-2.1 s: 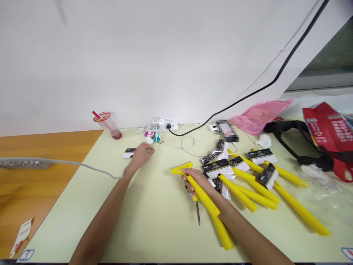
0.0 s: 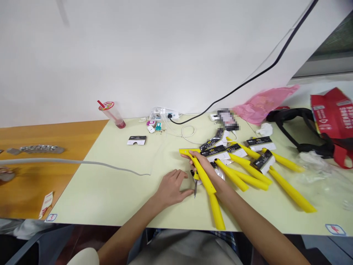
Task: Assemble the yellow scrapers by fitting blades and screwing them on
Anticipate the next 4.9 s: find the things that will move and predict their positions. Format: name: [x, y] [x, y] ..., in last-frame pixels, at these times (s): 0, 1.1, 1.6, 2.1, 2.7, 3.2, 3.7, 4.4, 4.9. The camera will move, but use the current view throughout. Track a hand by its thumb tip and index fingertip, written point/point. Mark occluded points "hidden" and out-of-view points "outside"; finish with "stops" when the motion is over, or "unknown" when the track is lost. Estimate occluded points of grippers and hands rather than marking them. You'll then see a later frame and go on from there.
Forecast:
yellow scraper with bare head: [201, 171] [201, 172] [202, 171] [204, 171] [208, 174] [208, 175] [206, 177] [203, 179] [202, 178]
green and yellow screwdriver: [196, 179] [197, 180] [198, 180] [199, 179] [204, 183] [203, 184] [203, 187] [203, 192] [203, 194]
black and white card sleeve: [137, 141] hidden [140, 142] [145, 168] [144, 176] stops

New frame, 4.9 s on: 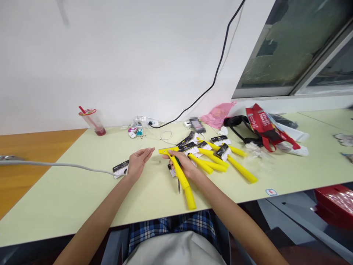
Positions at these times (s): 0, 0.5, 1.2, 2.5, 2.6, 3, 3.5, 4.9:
yellow scraper with bare head: [177, 168] [177, 169] [176, 169] [173, 162] [170, 160] [157, 155] [142, 147] [146, 159]
green and yellow screwdriver: [179, 182] [179, 181] [180, 187] hidden hidden [167, 159] [160, 131] [160, 135]
left hand: [151, 148]/[150, 149] [156, 150]/[155, 150] [161, 158]/[161, 157] [177, 162]/[174, 143] [177, 163]/[171, 139] [165, 148]/[159, 131] [146, 141]/[144, 131] [154, 150]/[155, 141]
right hand: [167, 151]/[168, 153] [168, 151]/[167, 152] [164, 154]/[166, 158] [170, 143]/[172, 151] [167, 141]/[171, 151] [153, 136]/[158, 142] [155, 132]/[158, 135] [157, 138]/[155, 141]

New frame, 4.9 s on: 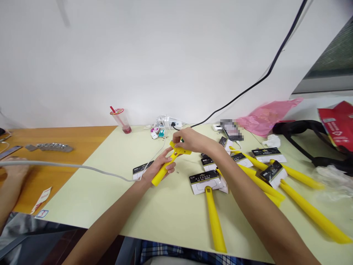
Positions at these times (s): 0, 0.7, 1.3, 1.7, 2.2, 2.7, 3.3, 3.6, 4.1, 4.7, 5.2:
yellow scraper with bare head: [165, 167] [167, 169] [168, 168] [167, 168] [167, 169] [163, 163] [154, 158] [156, 158] [158, 159] [162, 162] [161, 163]
left hand: [174, 159]/[176, 146] [175, 161]/[177, 149] [175, 162]/[176, 150] [175, 163]/[175, 151] [175, 163]/[175, 150] [170, 156]/[169, 144] [159, 152]/[156, 137] [160, 151]/[158, 138] [162, 151]/[160, 142] [167, 155]/[166, 143] [167, 155]/[166, 144]
right hand: [178, 144]/[176, 147] [178, 148]/[176, 150] [178, 149]/[177, 150] [176, 149]/[181, 147] [176, 146]/[184, 147] [177, 144]/[181, 144] [180, 173]/[177, 172] [181, 173]/[178, 170] [183, 174]/[180, 172] [180, 143]/[177, 146] [179, 145]/[176, 147]

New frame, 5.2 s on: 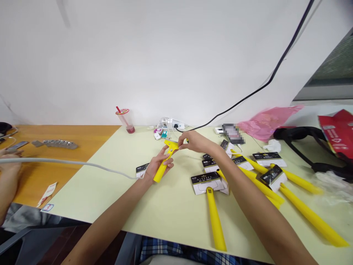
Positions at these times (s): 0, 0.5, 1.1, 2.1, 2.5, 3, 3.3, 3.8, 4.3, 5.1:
green and yellow screwdriver: [186, 141] [187, 140] [188, 141] [189, 142] [190, 143] [189, 143] [189, 144] [189, 144] [190, 144] [194, 144]
right hand: [182, 146]/[180, 148] [179, 148]/[180, 148] [180, 149]/[181, 148] [183, 150]/[183, 149] [184, 153]/[185, 151] [184, 151]/[184, 151] [184, 151]/[185, 151] [182, 150]/[184, 150] [181, 151]/[186, 148] [184, 152]/[188, 152]

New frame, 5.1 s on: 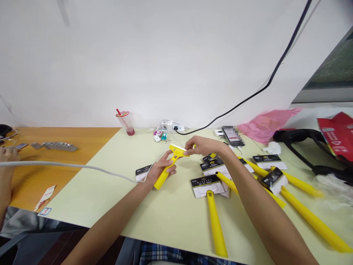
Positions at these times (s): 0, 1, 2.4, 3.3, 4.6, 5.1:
yellow scraper with bare head: [167, 169] [159, 161] [165, 164] [166, 166] [170, 169] [169, 169]
green and yellow screwdriver: [194, 146] [183, 179] stops
yellow scraper in card packaging: [215, 216] [214, 227] [278, 212] hidden [280, 212] [280, 212]
left hand: [174, 162]/[174, 151] [163, 153]/[162, 141] [170, 158]/[170, 146] [171, 158]/[171, 149] [176, 161]/[176, 153] [176, 161]/[176, 152]
right hand: [184, 155]/[188, 155] [182, 195]/[183, 173] [261, 191]/[247, 166] [210, 160]/[211, 161] [189, 157]/[191, 157] [188, 159]/[190, 158]

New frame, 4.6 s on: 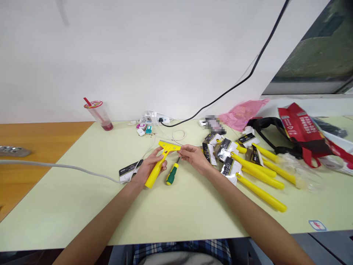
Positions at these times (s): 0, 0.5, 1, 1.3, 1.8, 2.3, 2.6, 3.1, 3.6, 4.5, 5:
yellow scraper with bare head: [158, 166] [158, 165] [158, 166] [162, 168] [163, 171] [165, 174] [165, 174] [160, 163] [169, 157] [172, 160] [175, 160]
left hand: [165, 156]/[164, 147] [164, 156]/[164, 146] [165, 156]/[166, 146] [169, 160]/[171, 151] [172, 163]/[172, 154] [174, 169]/[177, 157] [175, 168]/[177, 156] [172, 158]/[166, 149] [177, 163]/[176, 150] [173, 171]/[181, 164] [169, 166]/[178, 158]

